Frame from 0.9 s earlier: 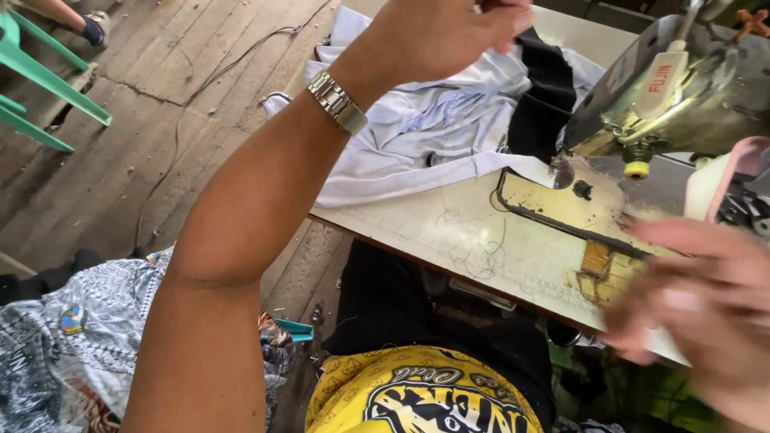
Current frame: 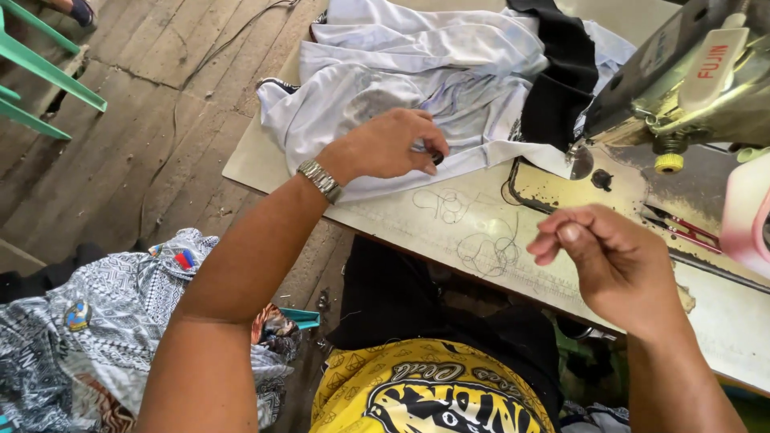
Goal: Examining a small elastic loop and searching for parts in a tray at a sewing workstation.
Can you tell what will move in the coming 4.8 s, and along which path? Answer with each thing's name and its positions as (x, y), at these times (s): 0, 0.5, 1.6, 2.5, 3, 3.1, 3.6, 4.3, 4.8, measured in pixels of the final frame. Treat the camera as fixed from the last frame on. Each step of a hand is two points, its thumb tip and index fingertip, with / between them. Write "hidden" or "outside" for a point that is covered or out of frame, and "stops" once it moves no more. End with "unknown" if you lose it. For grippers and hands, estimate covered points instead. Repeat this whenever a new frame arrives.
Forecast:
small bobbin of black thread: (437, 156) (468, 159) (570, 187) (545, 185) (546, 212) (544, 214) (538, 197) (553, 202) (534, 209)
left hand: (433, 174)/(443, 157) (459, 177)/(485, 153) (549, 207)/(569, 177) (534, 181)/(535, 171) (532, 204)/(548, 198) (531, 208)/(546, 198) (530, 206)/(536, 191) (537, 198)/(558, 191) (465, 192)/(473, 164)
right hand: (561, 236)/(540, 234) (611, 288)/(591, 284) (666, 315)/(660, 287) (560, 209)/(555, 196) (594, 198)/(589, 193) (596, 196)/(590, 194) (586, 198)/(580, 201) (535, 210)/(548, 192) (523, 223)/(535, 202)

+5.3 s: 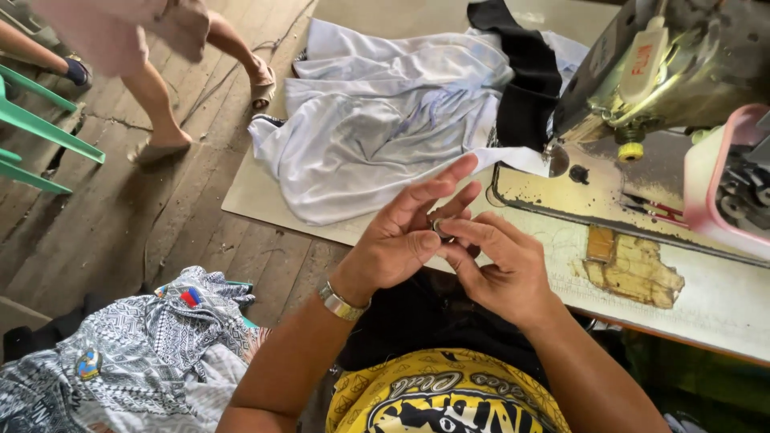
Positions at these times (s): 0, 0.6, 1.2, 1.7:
small bobbin of black thread: (443, 229) (495, 238) (522, 220) (526, 240)
small metal bobbin case: (436, 225) (495, 238) (522, 220) (526, 240)
left hand: (440, 240)/(452, 183) (494, 247)/(500, 217) (519, 227)/(520, 209) (520, 249)/(523, 229)
right hand: (435, 241)/(436, 220) (513, 248)/(507, 233) (547, 246)/(560, 186) (538, 217)/(533, 218)

